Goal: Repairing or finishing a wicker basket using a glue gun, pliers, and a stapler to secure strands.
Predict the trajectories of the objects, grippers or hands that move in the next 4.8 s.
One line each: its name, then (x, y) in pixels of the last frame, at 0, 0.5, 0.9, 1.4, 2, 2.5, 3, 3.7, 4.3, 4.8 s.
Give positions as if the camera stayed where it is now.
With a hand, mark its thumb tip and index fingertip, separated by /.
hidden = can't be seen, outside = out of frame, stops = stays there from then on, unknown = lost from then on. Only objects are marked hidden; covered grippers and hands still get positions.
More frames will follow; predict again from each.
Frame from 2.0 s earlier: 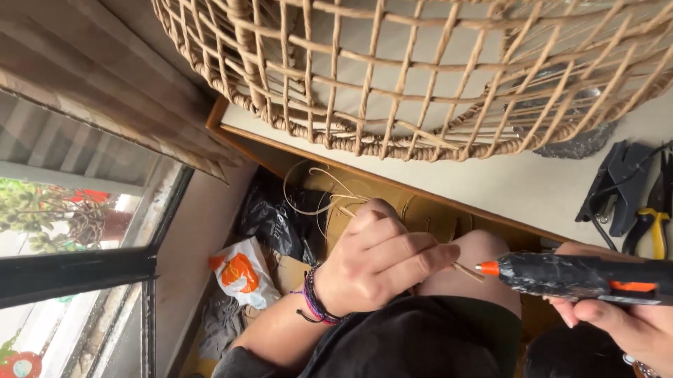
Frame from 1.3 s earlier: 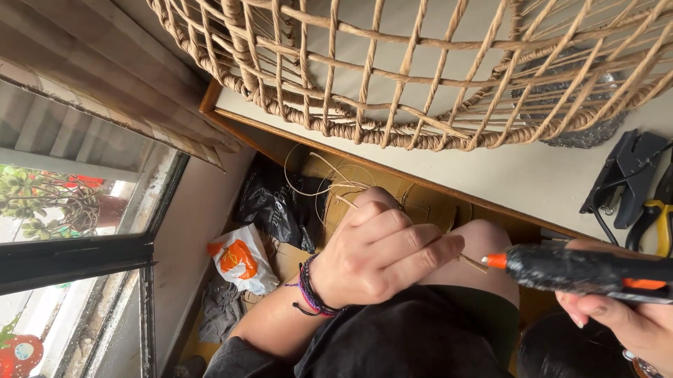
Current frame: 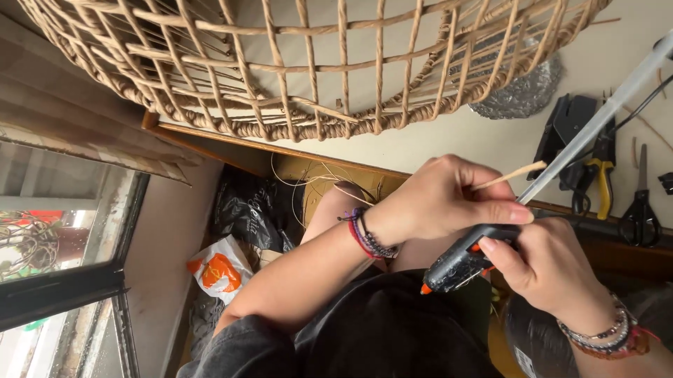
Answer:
black and orange glue gun: (468, 258) (459, 254) (506, 239) (511, 249) (503, 247) (503, 243) (500, 240) (500, 239) (506, 243) (521, 222)
tan wicker strand: (508, 176) (474, 179) (410, 191) (400, 243) (404, 248) (404, 244) (400, 239) (396, 234) (396, 233) (391, 227)
left hand: (523, 219)/(514, 220) (488, 203)/(504, 205) (391, 198)/(399, 186) (368, 234)/(388, 222) (370, 236)/(390, 224) (370, 234)/(389, 222) (367, 229)/(387, 217) (362, 229)/(382, 215) (363, 229)/(380, 212) (352, 227)/(377, 208)
right hand: (486, 241)/(518, 270) (476, 237)/(493, 264) (501, 258)/(485, 249) (518, 272)/(492, 239) (504, 270)/(496, 258) (502, 264)/(496, 257) (498, 257)/(496, 259) (496, 258)/(499, 263) (498, 260)/(494, 252) (513, 243)/(514, 246)

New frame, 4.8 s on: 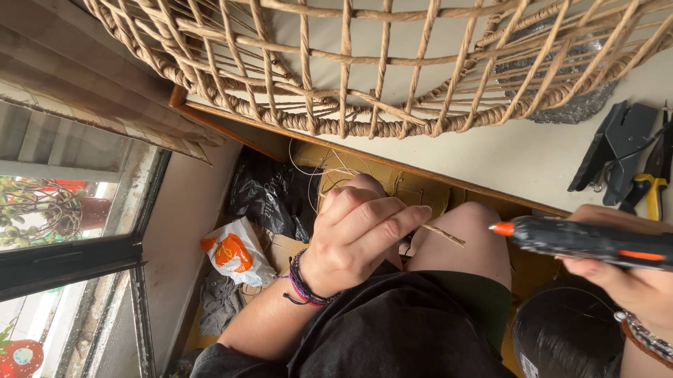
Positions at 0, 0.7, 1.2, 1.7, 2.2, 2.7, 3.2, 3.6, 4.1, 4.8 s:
black and orange glue gun: (594, 243) (558, 257) (556, 255) (551, 257) (580, 163) (554, 128) (565, 120) stops
tan wicker strand: (443, 234) (446, 258) (447, 261) (449, 264) (457, 228) (458, 210) (441, 239) (469, 191) (459, 192) (465, 179)
left hand: (399, 230)/(426, 211) (413, 233)/(439, 230) (415, 236)/(441, 233) (418, 238)/(445, 234) (420, 206)/(444, 202) (453, 211)/(458, 197) (458, 243)/(476, 223) (333, 152)/(371, 128) (389, 122)/(411, 83) (394, 97)/(384, 110)
right hand: (568, 260)/(564, 261) (548, 277)/(528, 271) (545, 279)/(533, 274) (541, 280)/(529, 266) (566, 189)/(590, 163) (556, 150)/(564, 123) (481, 227)/(473, 211) (506, 206)/(518, 202) (484, 203)/(501, 198) (507, 217)/(514, 205)

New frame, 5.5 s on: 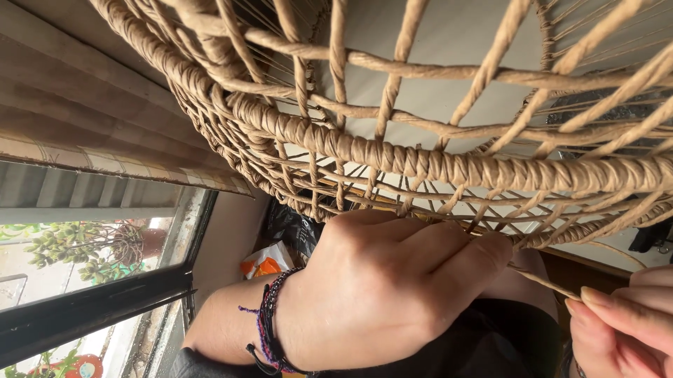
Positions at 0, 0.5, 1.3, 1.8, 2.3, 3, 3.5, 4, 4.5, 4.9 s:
tan wicker strand: (545, 282) (518, 271) (483, 256) (494, 258) (483, 264) (464, 274) (444, 266) hidden hidden hidden
left hand: (485, 261)/(496, 237) (485, 258)/(493, 245) (442, 269)/(457, 236) (454, 302)/(465, 303) (478, 269)/(483, 259) (462, 270)/(470, 271) (432, 266)/(427, 274) (461, 334)/(461, 311) outside outside
right hand: (582, 299)/(589, 288) (521, 266)/(532, 242) (511, 250)/(516, 239) (510, 261)/(510, 251) (491, 264)/(495, 268) (470, 284)/(474, 275) (447, 286)/(448, 281) (471, 298)/(458, 260) outside (652, 260)/outside

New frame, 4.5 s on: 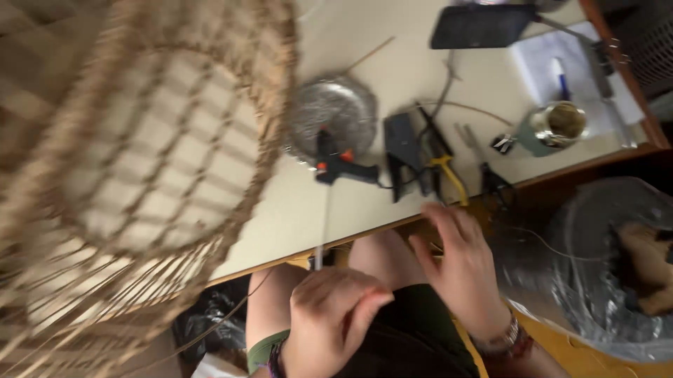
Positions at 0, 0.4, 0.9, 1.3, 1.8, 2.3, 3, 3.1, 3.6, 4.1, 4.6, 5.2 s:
tan wicker strand: hidden hidden hidden hidden (144, 377) outside outside outside outside (147, 377) hidden hidden
yellow and black pliers: (442, 161) (442, 161) (465, 184) (345, 293) (303, 281) (265, 315) (275, 308) (273, 306) (277, 299) (271, 302) (396, 245) (446, 169)
left hand: (385, 292)/(380, 296) (408, 216)/(408, 221) (362, 295)/(371, 281) outside outside/(144, 360) outside outside outside outside outside (293, 346)/(297, 326) (410, 209)/(383, 181)
right hand: (416, 237)/(420, 210) (429, 198)/(457, 164) (447, 225)/(472, 188) (382, 299)/(344, 265) (349, 278)/(300, 249) (319, 309)/(256, 279) (307, 300)/(278, 284) (312, 307)/(275, 282) (315, 290)/(278, 275) (318, 295)/(272, 276) (396, 265)/(389, 241) (439, 208)/(459, 165)

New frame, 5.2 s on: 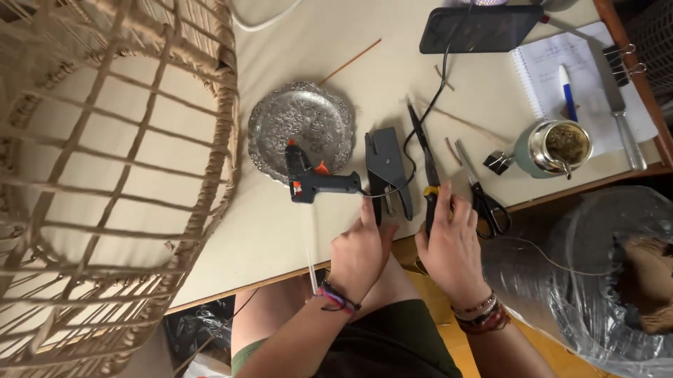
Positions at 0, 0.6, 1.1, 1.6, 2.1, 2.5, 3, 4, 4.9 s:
dark grey stapler: (387, 171) (389, 216) (380, 274) (274, 366) (256, 343) (259, 365) (261, 355) (262, 360) (265, 366)
left hand: (394, 229)/(365, 199) (376, 257)/(368, 228) (294, 371)/(293, 321) outside outside outside outside outside outside
right hand: (425, 230)/(447, 184) (422, 239)/(387, 240) (371, 330)/(362, 310) (256, 370)/(241, 352) (260, 355)/(229, 316) (245, 357)/(235, 332) (242, 351)/(258, 342) (250, 375)/(236, 340) outside/(243, 342)

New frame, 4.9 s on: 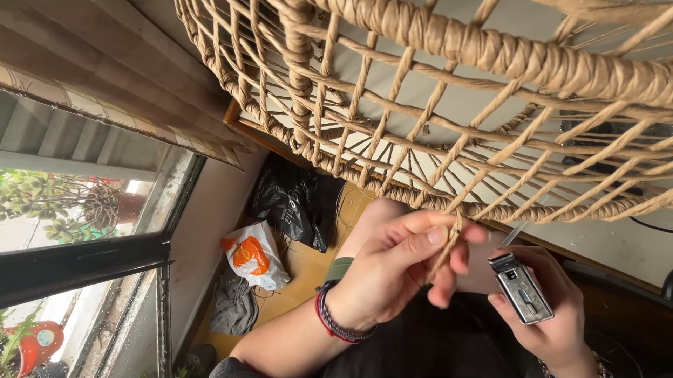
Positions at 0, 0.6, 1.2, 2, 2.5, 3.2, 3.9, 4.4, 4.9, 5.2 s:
tan wicker strand: (448, 247) (451, 227) (447, 238) (446, 233) (426, 242) (449, 234) (456, 236) (461, 240) stops
dark grey stapler: (522, 289) (525, 284) (520, 284) (564, 330) (557, 333) (569, 336) (566, 320) (454, 328) (446, 317) (447, 321)
left hand: (442, 237)/(466, 236) (448, 238)/(448, 230) (439, 260)/(444, 241) (438, 234)/(438, 235) (441, 242)/(438, 235) (445, 241)/(444, 230) (447, 238)/(449, 235) (448, 253)/(448, 236) stops
right hand: (493, 291)/(504, 255) (495, 288)/(506, 251) (491, 287)/(501, 252) (489, 340)/(495, 290) (495, 351)/(496, 311) (529, 328)/(507, 330) (522, 314)/(509, 302) (472, 255)/(455, 270) (474, 250)/(455, 272) (472, 256)/(462, 268)

